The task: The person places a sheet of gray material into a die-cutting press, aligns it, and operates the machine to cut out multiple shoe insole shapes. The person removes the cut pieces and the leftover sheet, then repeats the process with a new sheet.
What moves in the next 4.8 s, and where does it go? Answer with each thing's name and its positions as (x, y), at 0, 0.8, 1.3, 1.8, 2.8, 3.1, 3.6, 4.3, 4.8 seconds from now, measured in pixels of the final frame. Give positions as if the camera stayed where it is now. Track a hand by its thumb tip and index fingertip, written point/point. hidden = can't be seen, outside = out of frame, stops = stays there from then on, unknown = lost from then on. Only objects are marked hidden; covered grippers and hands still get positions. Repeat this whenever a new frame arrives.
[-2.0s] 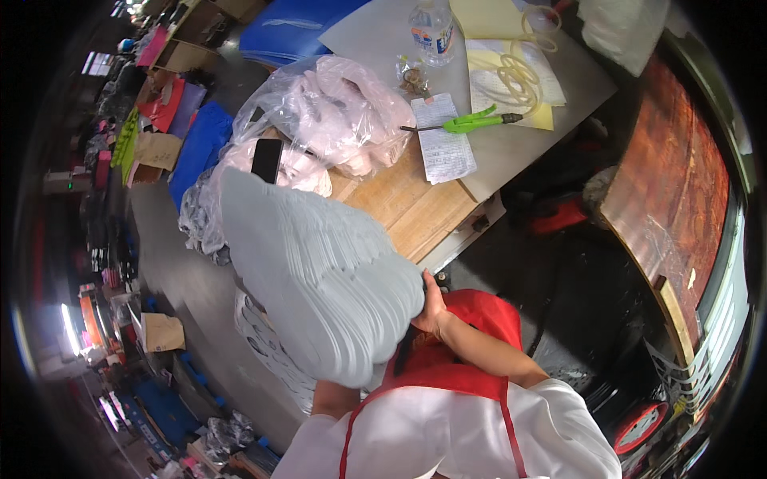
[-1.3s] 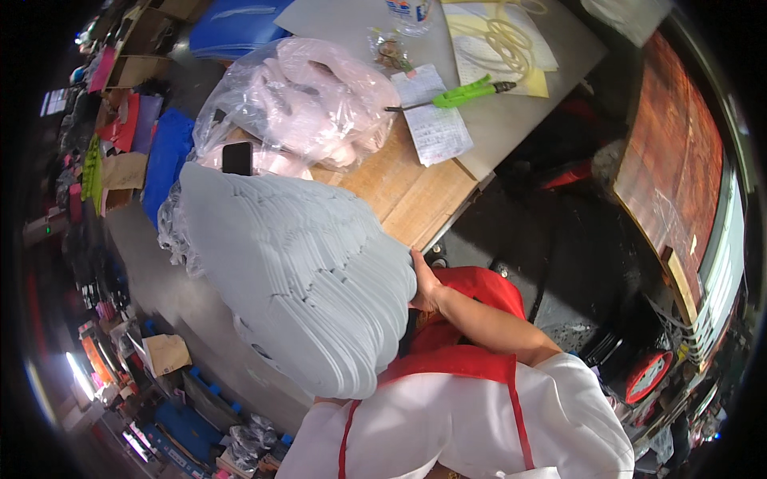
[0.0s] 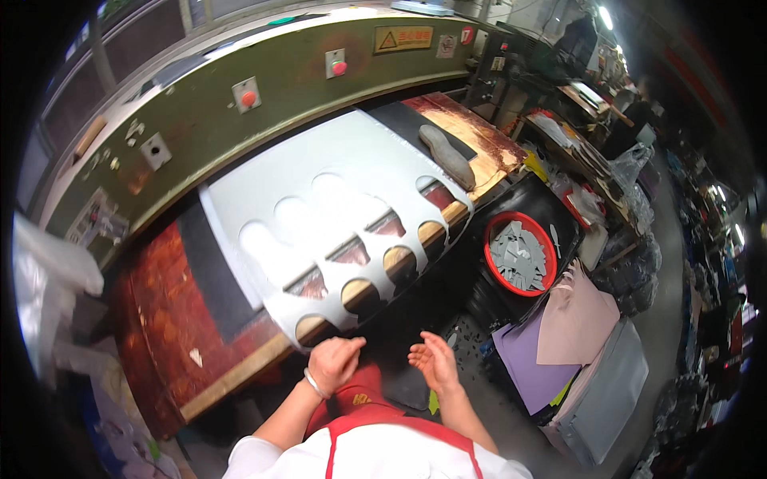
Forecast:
gray sheet with insole cutouts: (333, 216) (343, 178) (319, 159) (320, 145) (328, 210) (331, 213) (325, 214) stops
insole-shaped cutting die: (447, 156) (447, 156) (447, 156) (447, 156) (447, 156) (447, 156) (440, 150) (442, 146) (280, 199)
left hand: (354, 351)/(361, 341) (260, 301)/(252, 303) (420, 271)/(399, 235) (270, 190)/(218, 189) (263, 252)/(246, 258) (289, 298)/(274, 305) (236, 244)/(224, 247) (265, 261)/(247, 252) (263, 266)/(246, 259)
right hand: (428, 339)/(422, 333) (361, 202)/(363, 188) (356, 216)/(323, 199) (566, 108)/(547, 94) (438, 169)/(437, 176) (438, 167)/(433, 171) (442, 159)/(449, 143) (449, 168)/(455, 142) (307, 217)/(298, 191)

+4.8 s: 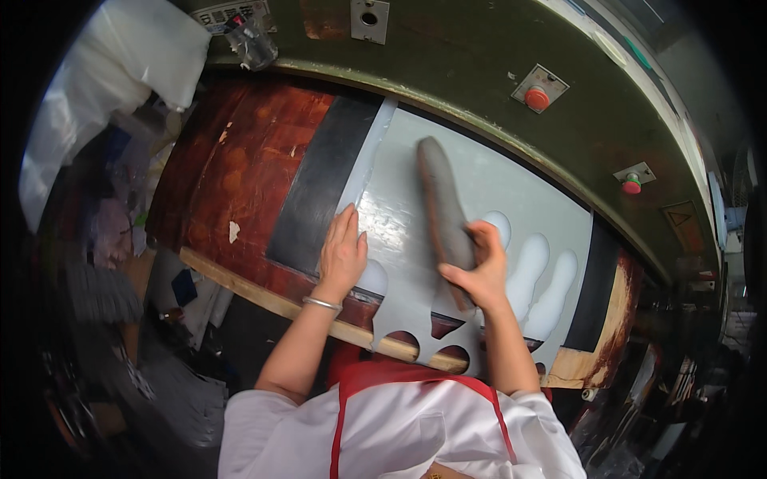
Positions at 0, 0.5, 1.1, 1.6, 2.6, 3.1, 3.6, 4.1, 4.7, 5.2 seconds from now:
gray sheet with insole cutouts: (461, 239) (467, 250) (485, 250) (485, 250) (482, 193) (495, 173) (480, 182) (475, 189) (471, 220) (460, 239)
insole-shaped cutting die: (445, 216) (408, 180) (439, 125) (439, 125) (439, 125) (439, 125) (439, 125) (439, 125) (406, 169) (447, 189)
red-brown wooden sliding press table: (395, 234) (395, 234) (502, 265) (608, 281) (506, 217) (465, 180) (457, 184) (457, 195) (427, 219) (407, 230)
left hand: (363, 235)/(356, 211) (368, 224)/(363, 200) (340, 185)/(338, 169) (425, 239)/(417, 232) (446, 211)/(440, 208) (399, 155)/(396, 142) (377, 147)/(368, 134) (367, 150)/(360, 157) (343, 225)/(335, 231) (321, 297)/(314, 305)
right hand: (442, 269)/(467, 227) (390, 229)/(419, 191) (613, 366)/(620, 372) (696, 304)/(703, 312) (647, 263)/(653, 255) (611, 163)/(606, 173) (620, 175)/(612, 179) (496, 199)/(506, 190) (393, 226)/(426, 177) (433, 247)/(469, 197)

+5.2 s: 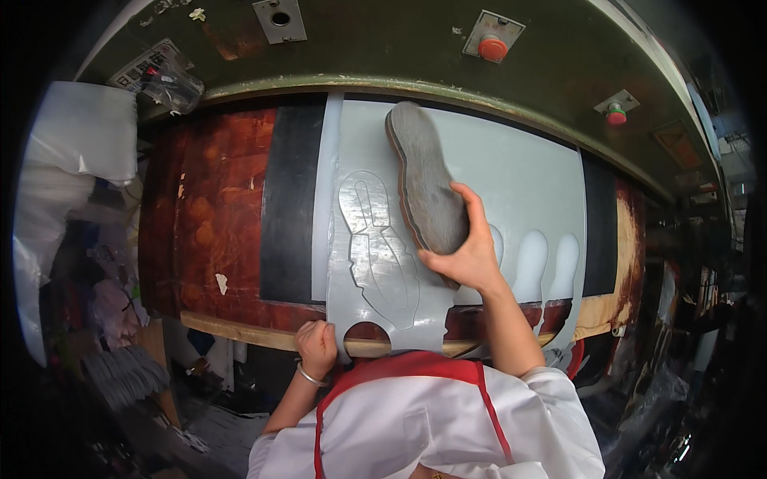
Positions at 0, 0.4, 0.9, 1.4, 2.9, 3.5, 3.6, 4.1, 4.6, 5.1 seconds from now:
gray sheet with insole cutouts: (453, 222) (451, 215) (442, 182) (451, 167) (447, 217) (441, 176) (444, 169) (451, 172) (448, 211) (449, 229)
insole-shaped cutting die: (425, 180) (420, 168) (432, 134) hidden (472, 174) (497, 123) (497, 123) (497, 123) (476, 153) (495, 187)
red-brown wooden sliding press table: (395, 234) (399, 228) (422, 184) (435, 166) (412, 223) (443, 184) (448, 171) (457, 182) (439, 217) (436, 241)
left hand: (331, 323)/(328, 333) (331, 308)/(328, 320) (327, 205)/(324, 222) (329, 158)/(324, 173) (328, 308)/(320, 312) (320, 186)/(317, 196) (321, 168)/(318, 179) (318, 165)/(315, 178) (318, 250)/(313, 262) (307, 317)/(307, 323)
right hand: (426, 252)/(451, 187) (419, 230)/(443, 169) (612, 98)/(640, 120) (539, 162)/(553, 157) (479, 238)/(500, 185) (595, 97)/(633, 117) (591, 101)/(631, 121) (545, 206)/(544, 210) (475, 205)/(501, 164) (498, 253)/(522, 222)

